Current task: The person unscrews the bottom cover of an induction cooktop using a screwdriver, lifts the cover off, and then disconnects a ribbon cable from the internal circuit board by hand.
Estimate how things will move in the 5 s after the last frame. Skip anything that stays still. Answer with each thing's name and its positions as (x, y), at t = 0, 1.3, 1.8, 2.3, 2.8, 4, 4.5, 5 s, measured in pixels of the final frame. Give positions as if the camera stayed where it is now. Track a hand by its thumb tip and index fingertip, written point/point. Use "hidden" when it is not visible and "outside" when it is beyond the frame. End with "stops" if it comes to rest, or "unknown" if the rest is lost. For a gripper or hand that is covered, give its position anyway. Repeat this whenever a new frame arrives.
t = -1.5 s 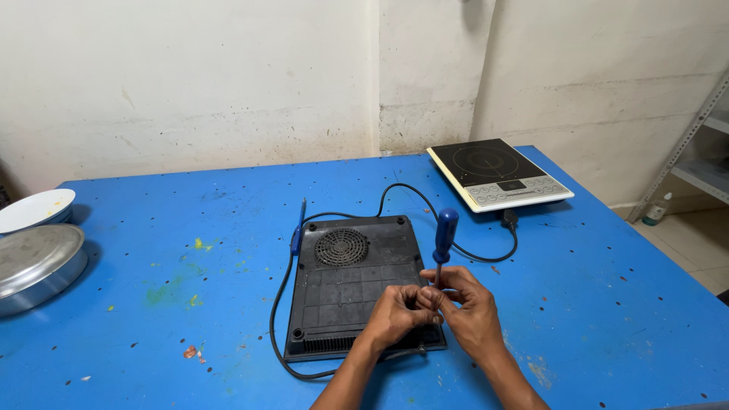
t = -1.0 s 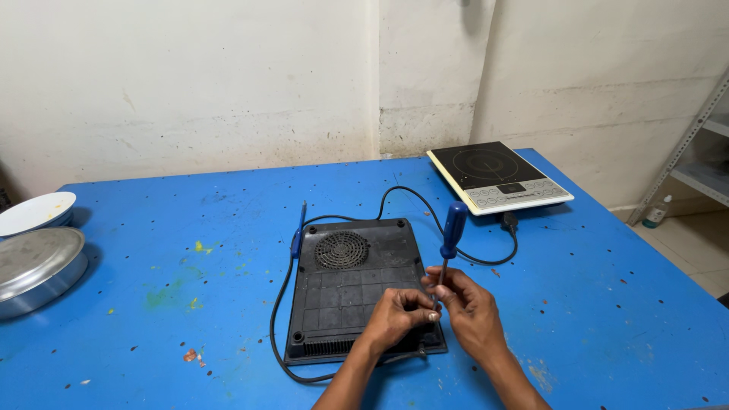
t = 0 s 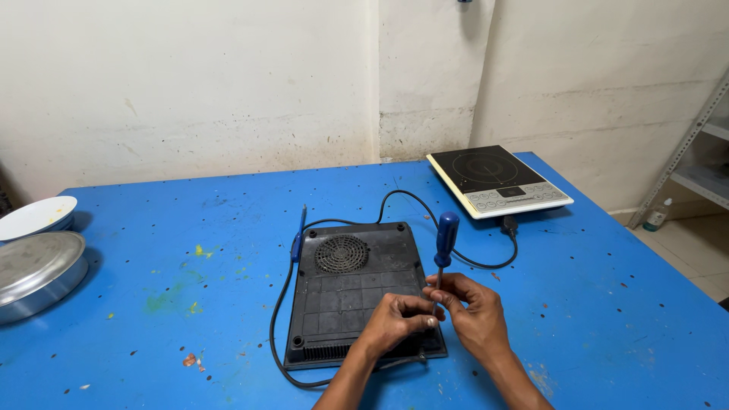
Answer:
large blue-handled screwdriver: (442, 260) (448, 255) (450, 256) (444, 259) (446, 258) (389, 285) (463, 224) (432, 255)
black induction cooktop with round fan vent: (360, 292) (360, 292) (360, 292) (360, 292) (360, 292) (359, 291) (395, 281) (398, 283)
left hand: (435, 323)/(440, 313) (437, 321)/(436, 314) (438, 323)/(438, 313) (439, 326)/(430, 317) (440, 323)/(428, 317) (311, 360)/(300, 336) (413, 360)/(394, 340) (376, 338)/(386, 324)
right hand: (435, 292)/(430, 280) (438, 288)/(430, 275) (439, 289)/(434, 276) (435, 293)/(432, 279) (432, 293)/(429, 279) (424, 308)/(417, 304) (453, 262)/(447, 259) (410, 293)/(411, 293)

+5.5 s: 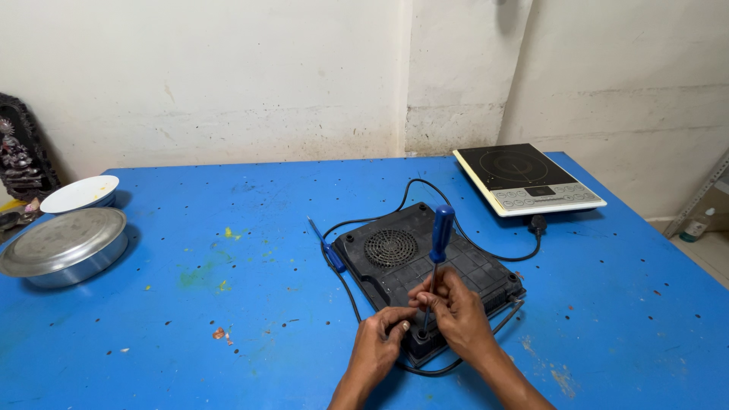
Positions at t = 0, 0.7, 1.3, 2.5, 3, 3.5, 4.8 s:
left hand: (406, 326)/(414, 313) (424, 320)/(428, 311) (423, 319)/(429, 315) (426, 319)/(431, 317) (426, 316)/(433, 313) (428, 317)/(427, 314) (426, 318)/(436, 310)
right hand: (424, 292)/(424, 287) (414, 293)/(433, 291) (413, 295)/(435, 294) (441, 196)/(426, 220) (439, 196)/(432, 214) (423, 279)/(421, 264) (425, 283)/(418, 277)

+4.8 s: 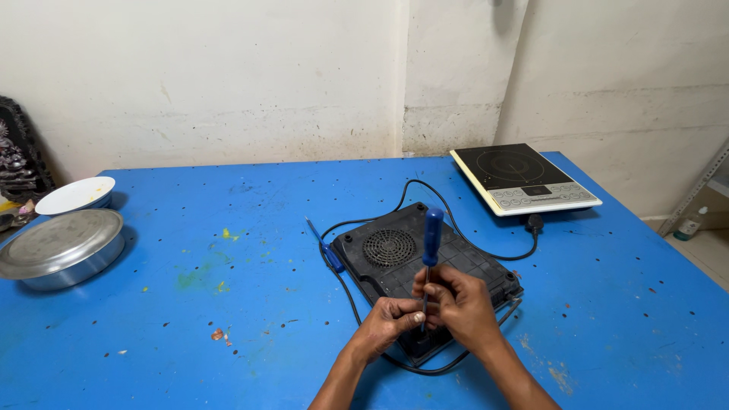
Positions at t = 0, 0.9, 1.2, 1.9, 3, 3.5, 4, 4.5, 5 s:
right hand: (425, 284)/(418, 278) (429, 285)/(418, 278) (419, 285)/(433, 283) (420, 288)/(426, 281) (433, 184)/(428, 223) (426, 190)/(418, 219) (420, 190)/(420, 227) (418, 192)/(420, 229) (427, 186)/(423, 220)

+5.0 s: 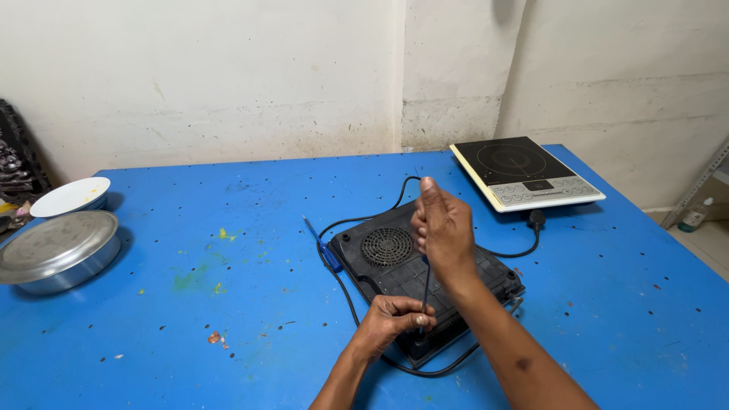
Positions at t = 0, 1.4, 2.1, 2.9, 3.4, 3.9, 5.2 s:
right hand: (427, 183)/(422, 219) (420, 194)/(424, 221) (427, 192)/(418, 211) (437, 184)/(426, 215) (424, 192)/(420, 219) (422, 201)/(436, 239) (423, 237)/(429, 200)

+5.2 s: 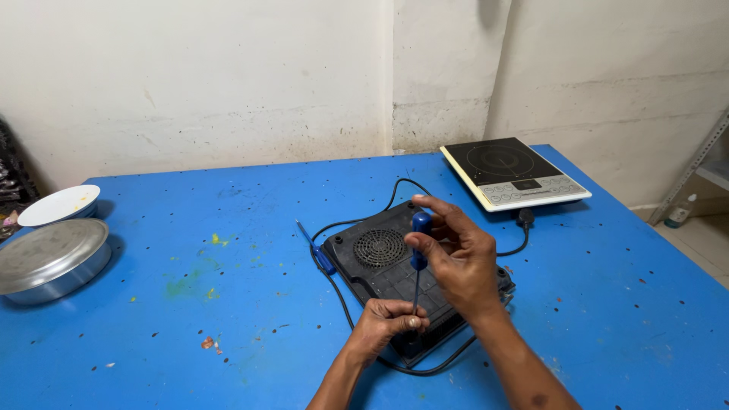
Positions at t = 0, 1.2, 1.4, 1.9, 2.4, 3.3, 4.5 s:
right hand: (410, 238)/(415, 202) (404, 233)/(408, 219) (412, 230)/(402, 216) (409, 228)/(404, 212) (416, 265)/(416, 235) (416, 282)/(407, 273) (415, 283)/(402, 266)

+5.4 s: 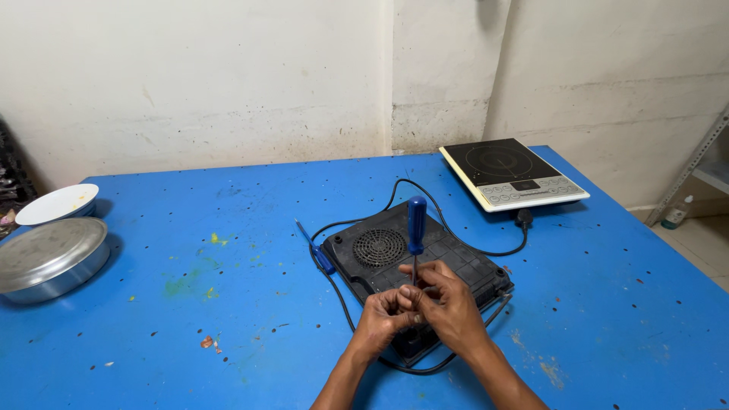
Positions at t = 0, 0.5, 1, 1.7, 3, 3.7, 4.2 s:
right hand: (408, 288)/(403, 269) (423, 283)/(409, 267) (418, 283)/(413, 270) (411, 288)/(407, 276) (412, 290)/(408, 282) (414, 290)/(407, 277) (415, 295)/(406, 279)

